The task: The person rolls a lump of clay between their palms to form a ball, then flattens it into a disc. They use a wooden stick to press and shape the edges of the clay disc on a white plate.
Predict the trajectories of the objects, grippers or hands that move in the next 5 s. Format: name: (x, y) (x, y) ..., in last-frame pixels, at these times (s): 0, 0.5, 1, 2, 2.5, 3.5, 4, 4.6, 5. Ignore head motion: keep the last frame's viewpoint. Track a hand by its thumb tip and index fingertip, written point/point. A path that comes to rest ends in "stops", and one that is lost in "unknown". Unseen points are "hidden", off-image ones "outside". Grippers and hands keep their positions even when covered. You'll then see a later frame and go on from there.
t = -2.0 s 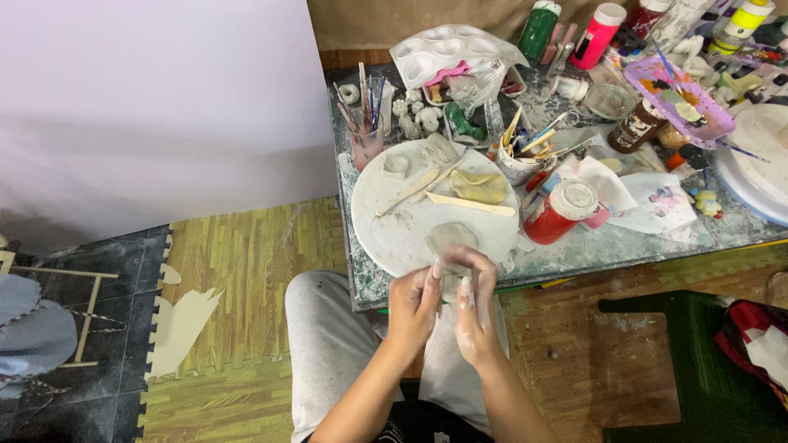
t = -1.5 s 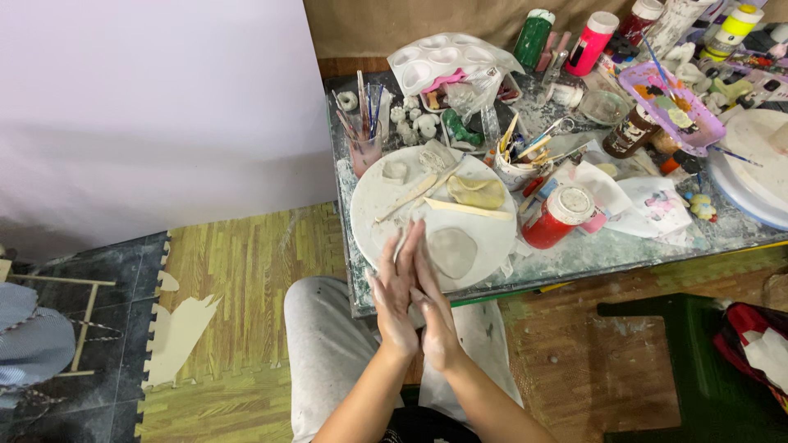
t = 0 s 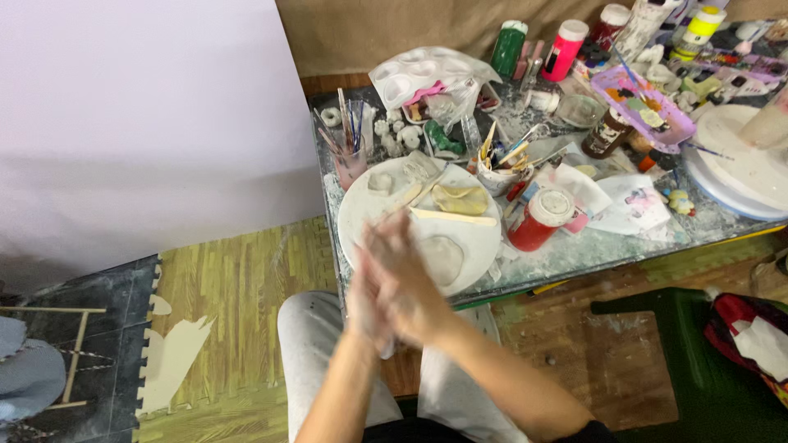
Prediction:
left hand: (367, 247)/(401, 218) (367, 251)/(392, 217) (363, 275)/(384, 204) (363, 234)/(416, 213) (409, 240)/(424, 207) (428, 255)/(439, 233) (393, 245)/(423, 224) (413, 242)/(424, 216) (392, 223)/(429, 190)
right hand: (382, 304)/(356, 239) (373, 286)/(373, 239) (396, 316)/(417, 246) (413, 263)/(416, 217) (407, 278)/(411, 207) (394, 287)/(397, 230) (391, 301)/(409, 227) (401, 285)/(381, 236) (400, 343)/(403, 240)

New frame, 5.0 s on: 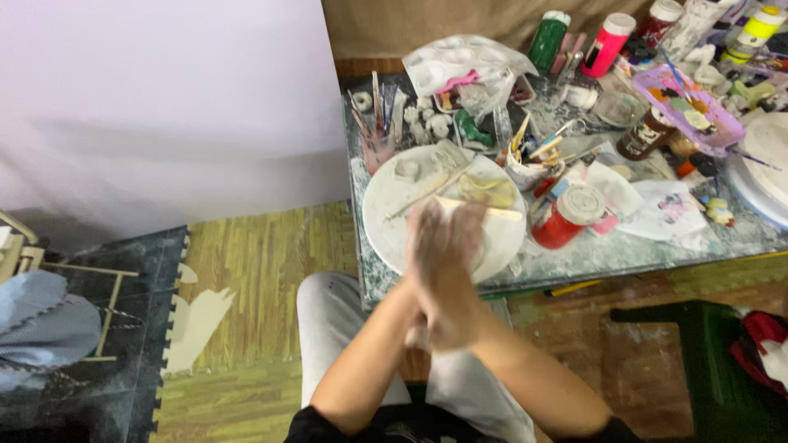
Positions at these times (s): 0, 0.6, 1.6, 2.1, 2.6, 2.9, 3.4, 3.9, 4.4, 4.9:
left hand: (416, 209)/(455, 179) (388, 206)/(427, 177) (478, 247)/(469, 202) (461, 240)/(478, 216) (431, 231)/(457, 228) (406, 208)/(482, 206) (407, 255)/(442, 192) (424, 217)/(470, 199) (404, 221)/(446, 212) (400, 202)/(450, 177)
right hand: (415, 325)/(426, 225) (433, 262)/(470, 208) (440, 296)/(457, 209) (439, 281)/(440, 212) (405, 323)/(401, 241) (411, 266)/(418, 209) (402, 336)/(405, 234) (391, 328)/(386, 233) (386, 319)/(379, 232) (381, 366)/(359, 284)

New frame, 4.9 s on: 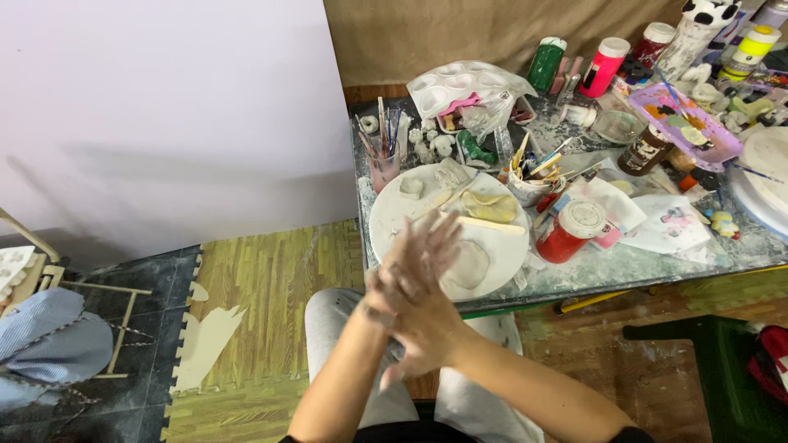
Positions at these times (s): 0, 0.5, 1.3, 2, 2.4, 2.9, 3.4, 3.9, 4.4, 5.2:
small piece of gray clay: hidden hidden hidden (458, 280) (447, 274) (515, 265) (495, 245) (466, 239) (461, 261) (462, 288)
left hand: (405, 217)/(454, 194) (412, 237)/(445, 221) (421, 231)/(455, 205) (424, 247)/(470, 236) (434, 241)/(450, 215) (391, 236)/(410, 216) (413, 259)/(421, 247) (427, 261)/(433, 237) (457, 269)/(463, 261) (459, 288)/(466, 298)
right hand: (387, 380)/(365, 297) (433, 258)/(457, 202) (408, 325)/(401, 261) (464, 260)/(478, 189) (479, 252)/(473, 219) (505, 273)/(516, 248) (493, 245)/(489, 226) (478, 251)/(468, 230) (470, 276)/(480, 234) (468, 303)/(461, 274)

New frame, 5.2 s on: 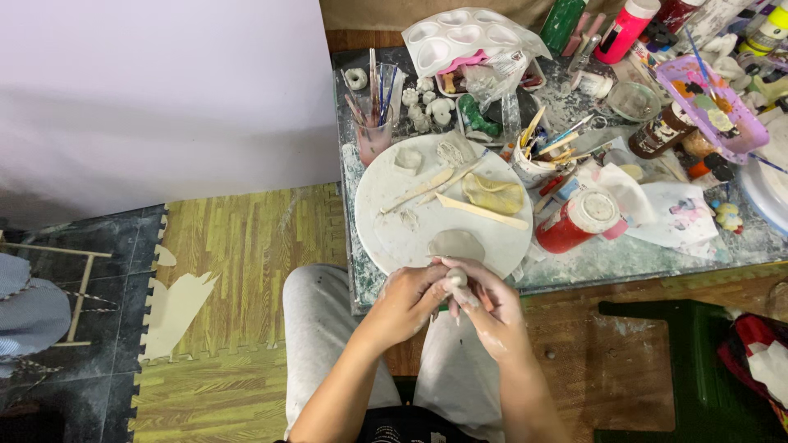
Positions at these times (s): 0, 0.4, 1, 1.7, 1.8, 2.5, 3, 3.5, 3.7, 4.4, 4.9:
small piece of gray clay: (456, 278) (460, 289) (458, 286) (457, 265) (460, 267) (458, 258) (459, 264) (457, 270) (458, 268) (450, 270) (433, 278)
left hand: (454, 281)/(458, 289) (430, 285)/(444, 262) (451, 289)/(463, 273) (453, 267)/(457, 242) (459, 266)/(464, 248) (443, 258)/(460, 249) (449, 261)/(458, 252) (445, 262)/(457, 247) (445, 266)/(460, 254) (438, 261)/(440, 249) (421, 273)/(419, 252)
right hand: (461, 295)/(454, 262) (461, 302)/(459, 278) (458, 292)/(455, 283) (464, 270)/(455, 260) (467, 269)/(457, 265) (456, 274)/(452, 254) (457, 276)/(450, 270) (455, 271)/(446, 269) (459, 273)/(445, 267) (459, 269)/(453, 265) (441, 276)/(437, 271)

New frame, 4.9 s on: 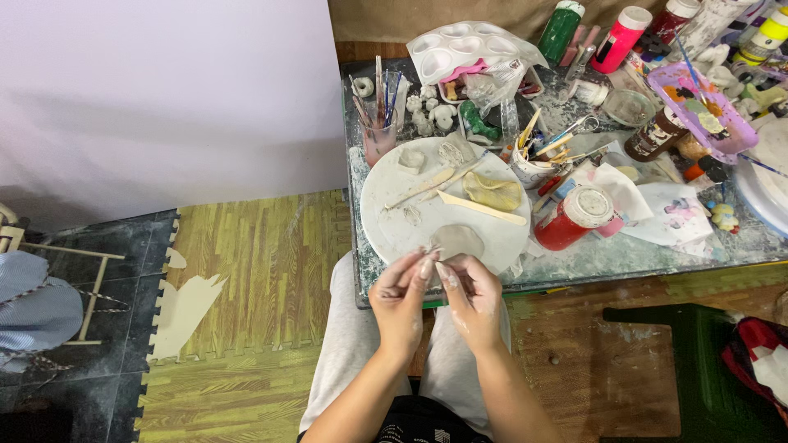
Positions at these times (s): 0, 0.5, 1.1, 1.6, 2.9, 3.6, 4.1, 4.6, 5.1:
small piece of gray clay: (435, 273) (423, 276) (431, 267) (433, 267) (480, 258) (459, 270) (455, 272) (454, 273) (459, 282)
left hand: (423, 268)/(421, 248) (413, 263)/(442, 260) (417, 248)/(454, 251) (424, 256)/(445, 252) (422, 255)/(440, 242) (447, 262)/(468, 263) (440, 264)/(464, 257) (455, 269)/(467, 274) (452, 275)/(470, 267)
right hand: (442, 271)/(439, 267) (424, 282)/(415, 277) (458, 267)/(436, 271) (434, 291)/(441, 256) (476, 281)/(493, 247) (453, 285)/(444, 279) (451, 285)/(443, 293) (461, 278)/(448, 277) (465, 285)/(454, 274)

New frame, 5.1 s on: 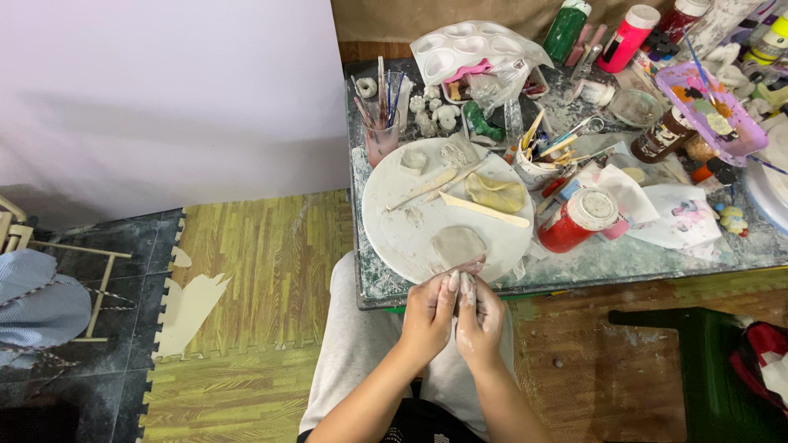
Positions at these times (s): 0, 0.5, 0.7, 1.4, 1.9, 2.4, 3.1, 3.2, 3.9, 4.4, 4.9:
small piece of gray clay: (461, 284) (479, 294) (473, 289) (455, 279) (450, 281) (446, 278) (449, 289) (448, 287) (441, 283) (435, 283) (432, 283)
left hand: (453, 277)/(472, 269) (440, 283)/(453, 243) (455, 283)/(476, 270) (441, 272)/(459, 259) (440, 276)/(458, 273) (436, 269)/(462, 274) (446, 277)/(459, 268) (437, 274)/(455, 274) (435, 270)/(458, 268) (407, 266)/(455, 268) (401, 270)/(450, 261)
right hand: (467, 287)/(456, 276) (471, 289)/(462, 286) (470, 288)/(457, 283) (473, 279)/(439, 276) (455, 283)/(435, 285) (455, 280)/(442, 272) (447, 304)/(436, 302) (449, 303)/(440, 301) (451, 281)/(445, 278) (437, 295)/(427, 292) (454, 284)/(429, 288)

